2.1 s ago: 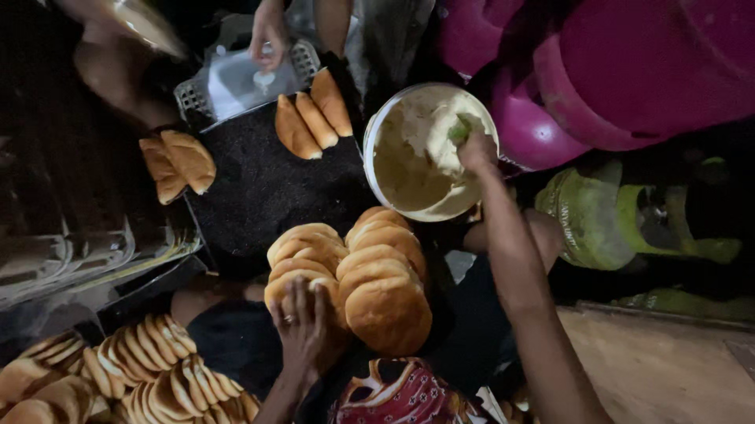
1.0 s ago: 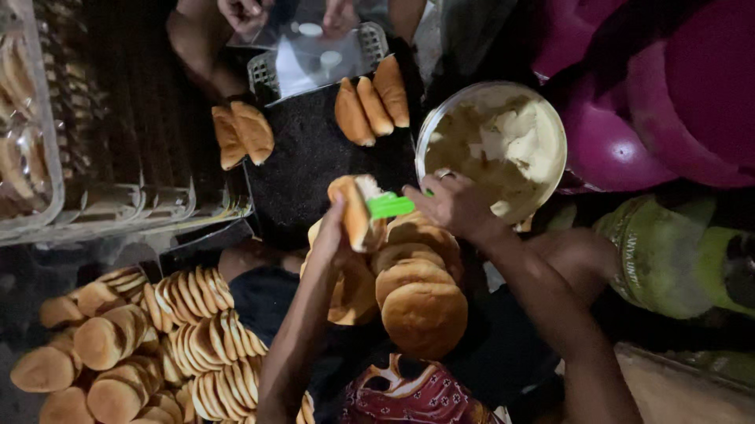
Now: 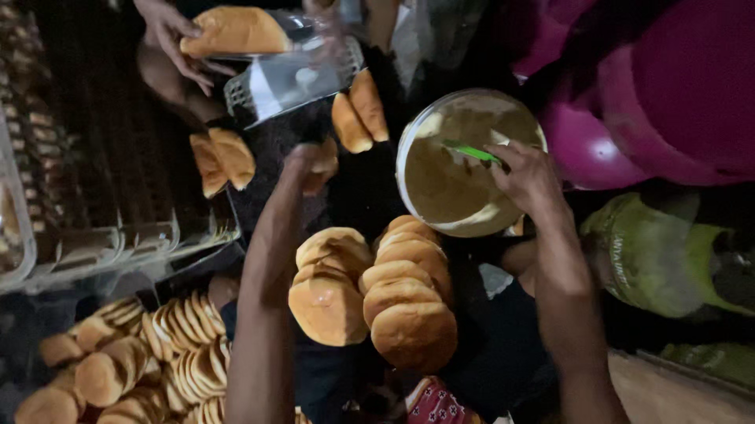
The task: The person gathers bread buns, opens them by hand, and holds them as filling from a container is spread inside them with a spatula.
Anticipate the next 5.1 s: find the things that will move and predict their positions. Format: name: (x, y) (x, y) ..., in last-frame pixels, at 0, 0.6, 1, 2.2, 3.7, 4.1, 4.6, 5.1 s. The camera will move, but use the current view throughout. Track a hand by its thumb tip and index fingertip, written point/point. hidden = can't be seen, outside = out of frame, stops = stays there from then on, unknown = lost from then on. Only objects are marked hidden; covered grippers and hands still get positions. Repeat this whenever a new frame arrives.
green spatula: (474, 153) (540, 136) (490, 155) (382, 224) (545, 137) (514, 152) (369, 229) (358, 235)
golden bread bun: (320, 165) (323, 134) stops
golden bread bun: (327, 309) (333, 303) (318, 314) (291, 214) (298, 134) (298, 134) (298, 134) hidden
golden bread bun: hidden hidden hidden (335, 303) (333, 301) (322, 305) (339, 258) (290, 235)
left hand: (326, 163)/(317, 151) (367, 332)/(343, 283) (344, 333)/(337, 284) (304, 215)/(312, 197) (353, 270)/(328, 219) (343, 323)/(325, 264) (319, 217)/(347, 216) (312, 212)/(325, 196)
right hand: (493, 165)/(490, 146) (541, 157)/(546, 156) (494, 167)/(500, 177) (411, 219)/(405, 204) (544, 161)/(555, 158) (522, 157)/(526, 175) (399, 231)/(386, 216) (396, 229)/(375, 214)

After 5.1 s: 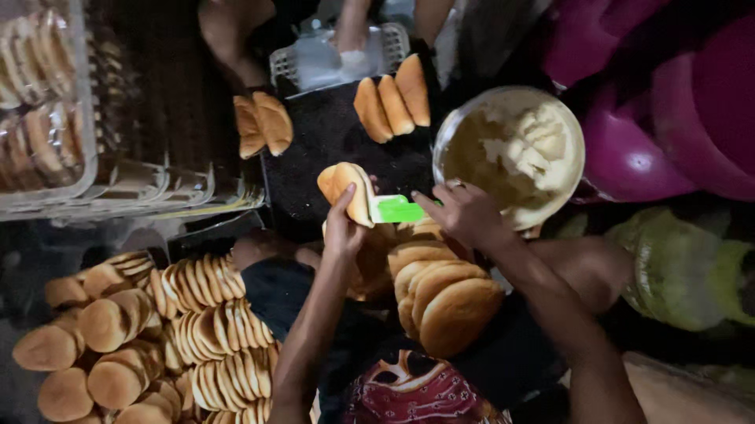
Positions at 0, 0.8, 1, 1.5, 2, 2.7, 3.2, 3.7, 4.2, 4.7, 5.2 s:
green spatula: (399, 211) (522, 139) (556, 142) (578, 145) (515, 165) (400, 203) (488, 137) (551, 143) (565, 137) (535, 142) (411, 200)
golden bread bun: (348, 193) (343, 144) (358, 109) (369, 10) (369, 10) (369, 10) (369, 10) (369, 10) hidden hidden hidden
golden bread bun: hidden (359, 268) (359, 268) (372, 245) (348, 263) (360, 201) (323, 158) (353, 121) stops
golden bread bun: hidden hidden hidden hidden hidden hidden (351, 272) (351, 272) (354, 248) (347, 267) (371, 209)
left hand: (353, 187)/(364, 175) (342, 138)/(329, 132) (360, 143)/(335, 120) (398, 278)/(386, 235) (361, 271)/(359, 245) (352, 194)/(368, 185) (333, 168)/(326, 152) (361, 136)/(341, 120) (381, 277)/(368, 228) (365, 263)/(361, 242) (362, 175)/(384, 180)
right hand: (435, 209)/(418, 192) (538, 156)/(541, 135) (560, 158)/(570, 148) (571, 166)/(572, 165) (518, 177)/(521, 176) (431, 207)/(416, 187) (514, 160)/(511, 138) (549, 150)/(558, 140) (569, 164)/(570, 164) (539, 149)/(541, 161) (433, 208)/(429, 195)

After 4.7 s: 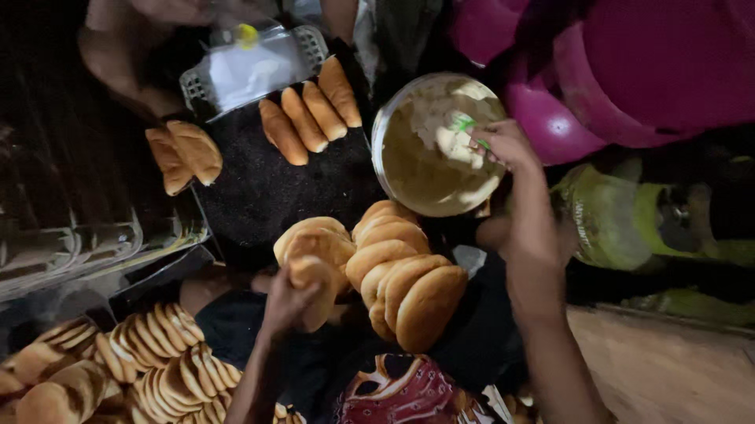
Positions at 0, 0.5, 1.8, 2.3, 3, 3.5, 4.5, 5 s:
green spatula: (465, 126) (356, 208) (432, 135) (501, 134) (455, 190) (395, 181) (364, 196) (425, 130)
golden bread bun: (311, 286) (322, 224) (257, 149) (275, 130) stops
golden bread bun: (431, 307) (431, 307) (431, 307) (421, 299) (392, 291) (319, 254) (263, 219) (293, 183)
left hand: (326, 280)/(319, 259) (303, 193)/(327, 193) (267, 154)/(252, 147) (442, 334)/(440, 303) (417, 314)/(430, 277) (336, 270)/(329, 243) (265, 220)/(266, 208) (291, 185)/(282, 170)
right hand: (470, 132)/(474, 143) (379, 211)/(372, 200) (449, 145)/(448, 126) (507, 147)/(517, 138) (475, 163)/(473, 161) (418, 191)/(413, 184) (397, 191)/(384, 178) (456, 143)/(451, 123)

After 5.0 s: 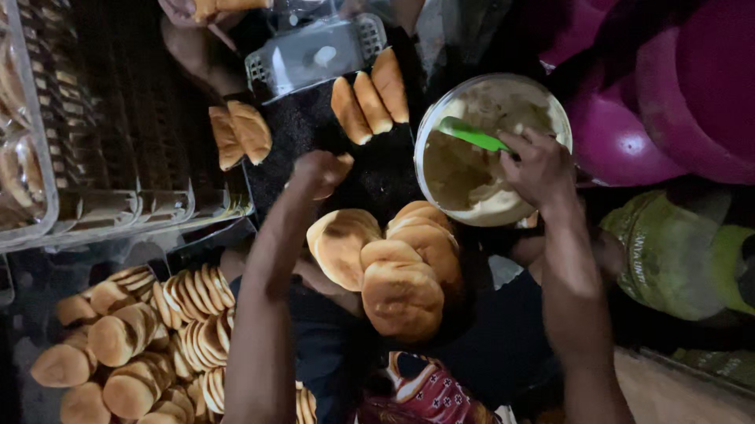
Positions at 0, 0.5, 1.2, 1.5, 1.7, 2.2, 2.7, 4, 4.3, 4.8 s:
green spatula: (472, 135) (492, 174) (439, 195) (376, 216) (373, 217) (415, 164) (444, 149) (458, 186) (412, 188) (363, 229)
golden bread bun: (334, 171) (314, 128) stops
golden bread bun: (402, 302) (393, 300) (343, 226) (351, 228) (347, 225) (281, 191) (303, 187) (263, 48) stops
golden bread bun: hidden hidden (392, 307) (392, 307) (392, 307) (392, 307) (392, 307) (379, 269) (333, 233) (322, 222)
left hand: (332, 173)/(325, 157) (397, 284)/(383, 253) (337, 213)/(352, 212) (321, 198)/(354, 194) (318, 200)/(345, 197) (287, 194)/(283, 182) (315, 173)/(306, 160) (384, 290)/(384, 223) (335, 216)/(342, 215) (304, 199)/(328, 197)
right hand: (503, 153)/(502, 130) (516, 174)/(516, 164) (470, 204)/(462, 198) (402, 216)/(396, 205) (403, 213)/(383, 200) (452, 189)/(432, 163) (477, 166)/(471, 140) (489, 190)/(474, 179) (441, 203)/(437, 192) (394, 222)/(375, 208)

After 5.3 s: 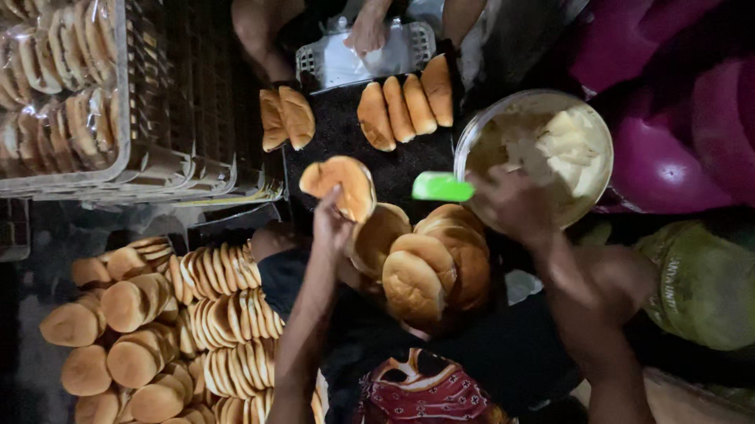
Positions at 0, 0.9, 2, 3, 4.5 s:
green spatula: (444, 187) (495, 158) (489, 192) (399, 211) (525, 178)
golden bread bun: (340, 188) (361, 124) (380, 7) stops
golden bread bun: (413, 287) (413, 287) (378, 244) (360, 199) (341, 115)
left hand: (338, 190)/(345, 181) (352, 135)/(348, 128) (352, 222)/(379, 217) (364, 195)/(374, 188) (420, 220)/(408, 175)
right hand: (476, 197)/(466, 179) (522, 175)/(525, 153) (522, 205)/(517, 195) (436, 217)/(418, 195) (522, 188)/(542, 184)

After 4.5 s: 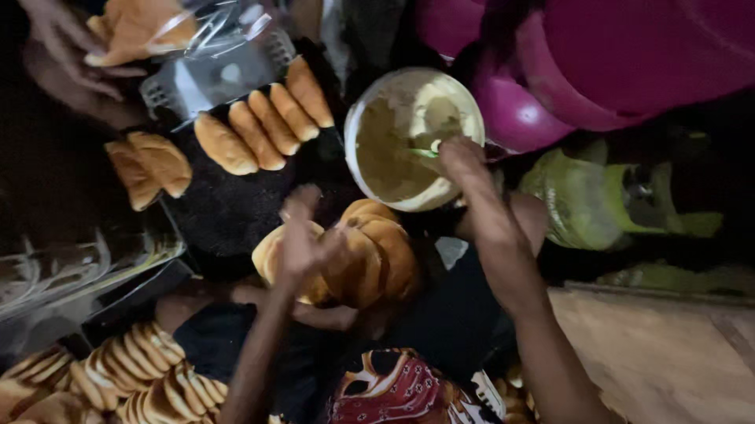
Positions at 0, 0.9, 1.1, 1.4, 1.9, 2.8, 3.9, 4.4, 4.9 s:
green spatula: (427, 153) (375, 188) (328, 224) (326, 236) (352, 172) (406, 144) (405, 184) (329, 235) (337, 222)
golden bread bun: (352, 266) (309, 236) (319, 248) (289, 241) (224, 212) (193, 152) (86, 108) stops
golden bread bun: hidden (375, 275) (375, 275) (375, 275) (375, 275) (375, 275) (310, 257) (292, 253) (248, 236)
left hand: (341, 229)/(314, 189) (293, 227)/(309, 208) (286, 222)/(313, 210) (264, 226)/(285, 214) (231, 210)/(232, 200) (220, 164)/(209, 162) (335, 257)/(312, 228) (269, 225)/(290, 217) (251, 224)/(254, 213)
right hand: (428, 164)/(443, 153) (410, 190)/(404, 183) (364, 218)/(353, 208) (357, 225)/(332, 214) (390, 184)/(372, 165) (424, 153)/(423, 135) (428, 183)/(418, 174) (361, 224)/(342, 215) (370, 209)/(353, 198)

